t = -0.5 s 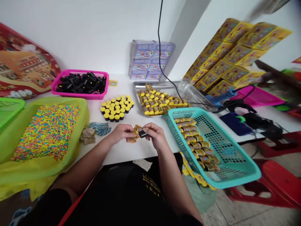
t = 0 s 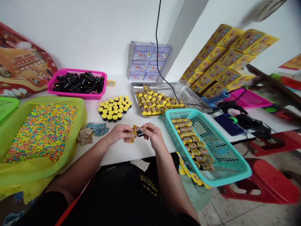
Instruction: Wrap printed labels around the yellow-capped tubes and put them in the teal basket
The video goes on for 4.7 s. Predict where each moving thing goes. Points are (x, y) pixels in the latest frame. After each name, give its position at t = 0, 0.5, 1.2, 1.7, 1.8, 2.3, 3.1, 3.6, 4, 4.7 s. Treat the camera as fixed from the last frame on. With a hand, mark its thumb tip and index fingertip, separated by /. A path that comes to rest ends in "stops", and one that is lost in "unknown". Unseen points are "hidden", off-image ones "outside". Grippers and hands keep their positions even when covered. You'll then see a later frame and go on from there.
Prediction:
yellow-capped black tube: (140, 132) (138, 134) (137, 132) (137, 133) (139, 135) (137, 137) (145, 134) (145, 133) (140, 141) (141, 143)
left hand: (135, 136)/(135, 134) (135, 134)/(134, 134) (135, 132)/(134, 132) (135, 129)/(134, 132) (133, 126)/(132, 131) (135, 127)/(134, 131) (137, 135)/(132, 135) (137, 136)/(131, 135) (137, 134)/(131, 134) (136, 134)/(131, 134)
right hand: (140, 128)/(142, 130) (137, 128)/(140, 130) (135, 129)/(139, 129) (138, 127)/(140, 129) (137, 129)/(138, 128) (135, 132)/(136, 133) (144, 128)/(145, 130) (145, 127)/(146, 130) (137, 137)/(137, 136) (138, 141)/(135, 137)

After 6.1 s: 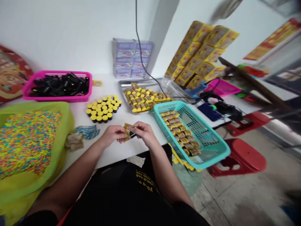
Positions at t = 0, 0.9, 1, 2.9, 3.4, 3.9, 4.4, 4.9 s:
yellow-capped black tube: (133, 133) (124, 130) (125, 129) hidden (159, 160) (140, 147) (133, 138) (132, 138)
printed yellow label sleeve: (127, 129) (122, 131) (122, 131) hidden (158, 161) (139, 149) (132, 140) (131, 139)
left hand: (128, 135)/(126, 135) (124, 129)/(123, 127) (124, 130)/(123, 129) unknown
right hand: (130, 128)/(132, 129) (124, 129)/(121, 122) (124, 130)/(122, 126) unknown

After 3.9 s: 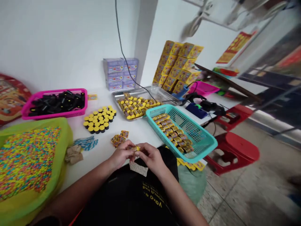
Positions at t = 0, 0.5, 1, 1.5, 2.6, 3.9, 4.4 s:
yellow-capped black tube: (136, 151) (130, 143) (129, 144) (128, 147) (127, 142) stops
printed yellow label sleeve: (135, 153) (129, 145) (127, 145) (128, 148) (126, 144) (126, 139) (126, 141)
left hand: (137, 148)/(134, 149) (129, 141)/(126, 144) (128, 139)/(129, 143) (128, 141)/(128, 141) (123, 133)/(128, 145) (125, 135)/(128, 138) (126, 138)/(127, 139)
right hand: (135, 152)/(135, 148) (127, 144)/(128, 142) (129, 147)/(129, 140) (131, 143)/(129, 140) (129, 146)/(126, 142) stops

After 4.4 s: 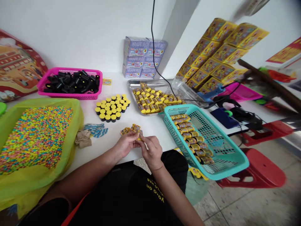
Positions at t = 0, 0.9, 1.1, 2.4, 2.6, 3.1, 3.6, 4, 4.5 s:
yellow-capped black tube: (139, 137) (144, 142) (175, 135) hidden hidden hidden hidden hidden hidden
printed yellow label sleeve: (139, 137) (144, 142) (175, 135) hidden hidden hidden hidden hidden hidden
printed yellow label sleeve: (136, 127) (136, 127) (136, 127) (135, 127) (135, 127) (131, 130) (129, 131) (125, 132) (124, 127)
left hand: (140, 134)/(140, 135) (145, 139)/(143, 135) (144, 138)/(142, 134) (119, 132)/(117, 131) (130, 130)/(128, 132) (130, 127)/(129, 130) (128, 130)/(125, 132) (127, 127)/(123, 129) (125, 125)/(124, 128)
right hand: (142, 141)/(139, 136) (140, 145)/(141, 136) (174, 139)/(174, 131) (138, 129)/(140, 127) (137, 128)/(140, 127) (133, 126)/(136, 127) (136, 126)/(135, 128) (130, 131)/(129, 129) (125, 125)/(127, 125)

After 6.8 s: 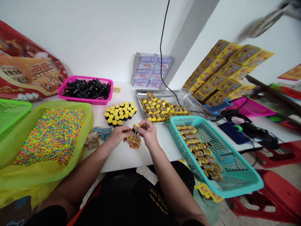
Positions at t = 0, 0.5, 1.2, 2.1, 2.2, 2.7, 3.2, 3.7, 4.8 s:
yellow-capped black tube: (136, 129) (136, 131) (137, 135) (138, 138) (138, 138) (135, 137) (138, 135) (136, 135) (134, 134)
left hand: (134, 133)/(133, 134) (133, 132)/(133, 134) (137, 136)/(135, 136) (141, 142)/(135, 140) (140, 142)/(135, 139) (140, 141)/(133, 140) (139, 138)/(137, 137) (135, 133)/(133, 135) (132, 129)/(132, 131)
right hand: (133, 126)/(140, 126) (133, 127)/(140, 127) (136, 133)/(141, 133) (134, 134)/(138, 136) (134, 133)/(138, 137) (131, 134)/(138, 137) (137, 135)/(135, 132) (137, 136)/(136, 133) (132, 137)/(133, 130)

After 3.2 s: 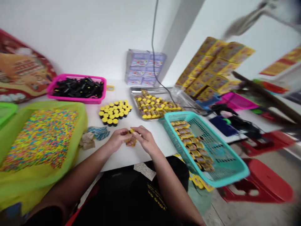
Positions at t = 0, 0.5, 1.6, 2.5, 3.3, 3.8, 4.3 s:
printed yellow label sleeve: (131, 134) (130, 134) (128, 132) (129, 131) (127, 133) (146, 133) hidden
yellow-capped black tube: (132, 132) (131, 132) (128, 132) (129, 131) (128, 133) (146, 133) hidden
left hand: (133, 136)/(131, 135) (129, 131)/(127, 134) (126, 127)/(126, 129) (127, 128)/(129, 130) (129, 129)/(128, 130) (134, 132)/(132, 134) (133, 132)/(130, 134)
right hand: (131, 133)/(129, 130) (131, 134)/(130, 131) (126, 135)/(127, 128) (130, 135)/(130, 128) (131, 134)/(128, 133) (148, 136)/(148, 131) (201, 127)/(207, 127)

